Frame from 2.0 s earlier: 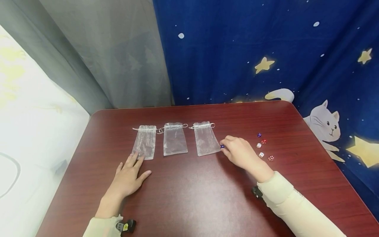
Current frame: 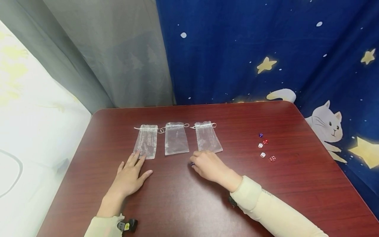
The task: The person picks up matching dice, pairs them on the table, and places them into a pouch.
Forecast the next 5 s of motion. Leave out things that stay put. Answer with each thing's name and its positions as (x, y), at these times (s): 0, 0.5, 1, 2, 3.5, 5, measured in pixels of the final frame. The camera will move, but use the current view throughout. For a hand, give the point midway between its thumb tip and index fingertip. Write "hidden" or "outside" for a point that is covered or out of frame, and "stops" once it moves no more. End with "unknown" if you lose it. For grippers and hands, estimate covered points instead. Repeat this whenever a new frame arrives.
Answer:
right hand: (189, 165) (187, 169) (187, 165) (209, 147) (229, 139) (247, 136)

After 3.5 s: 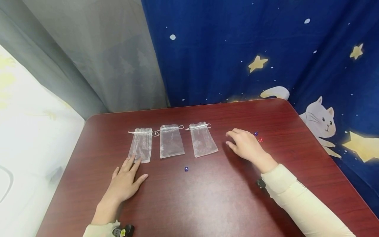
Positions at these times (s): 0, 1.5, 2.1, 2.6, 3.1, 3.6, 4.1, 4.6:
blue die: (256, 134) hidden hidden (256, 133) (256, 133) (256, 133) (252, 132) (245, 132)
right hand: (223, 140) (241, 135) (249, 134) (252, 134) (252, 134) (252, 133) (247, 132) (240, 132)

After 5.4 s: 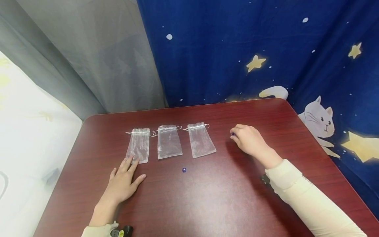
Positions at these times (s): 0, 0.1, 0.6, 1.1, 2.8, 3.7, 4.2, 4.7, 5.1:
blue die: (233, 134) (232, 134) (225, 137) (219, 141) (203, 156) (195, 166) stops
right hand: (229, 135) (227, 136) (221, 138) (214, 142) (199, 157) (192, 168) (192, 169) (188, 166) (189, 160)

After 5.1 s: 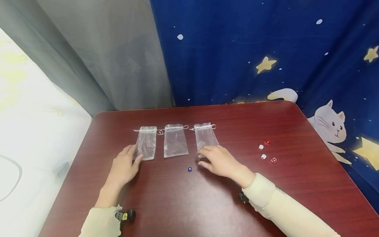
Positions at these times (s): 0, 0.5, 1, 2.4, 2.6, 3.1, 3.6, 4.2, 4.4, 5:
sheer white drawstring pouch: (146, 143) (146, 143) (146, 143) (147, 139) (148, 138) (146, 132) (151, 134) (161, 139) (164, 140) (176, 146)
left hand: (134, 150) (133, 137) (133, 134) (134, 136) (134, 135) (131, 131) (136, 133) (147, 138) (149, 140) (160, 144)
right hand: (195, 159) (195, 155) (195, 154) (195, 154) (195, 154) (195, 154) (194, 153) (194, 149) (194, 147) (189, 138)

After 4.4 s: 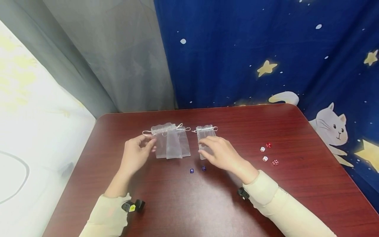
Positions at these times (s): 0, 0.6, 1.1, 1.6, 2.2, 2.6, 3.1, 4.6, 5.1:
sheer white drawstring pouch: (167, 141) (178, 146) (183, 148) (183, 150) (181, 147) (179, 148) (176, 147) (172, 146) (171, 146)
left hand: (152, 141) (163, 145) (169, 146) (171, 146) (170, 142) (165, 143) (160, 142) (157, 142) (156, 142)
right hand: (196, 148) (192, 139) (190, 134) (187, 141) (187, 140) (185, 141) (186, 141) (186, 160) (186, 168)

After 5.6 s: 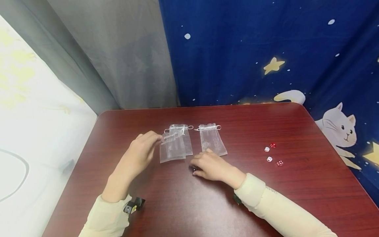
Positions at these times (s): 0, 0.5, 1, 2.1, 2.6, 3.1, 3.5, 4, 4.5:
blue die: (194, 170) (194, 169) (194, 163) (195, 146) (194, 140) (191, 135) (184, 135) (181, 138) (182, 156)
sheer white drawstring pouch: (172, 146) (172, 147) (172, 147) (173, 148) (175, 149) (178, 150) (180, 150) (183, 149) (183, 146)
left hand: (158, 142) (158, 142) (159, 143) (160, 144) (162, 145) (165, 145) (169, 145) (172, 145) (170, 142)
right hand: (190, 172) (190, 172) (191, 166) (191, 148) (190, 142) (186, 136) (179, 136) (177, 138) (179, 133)

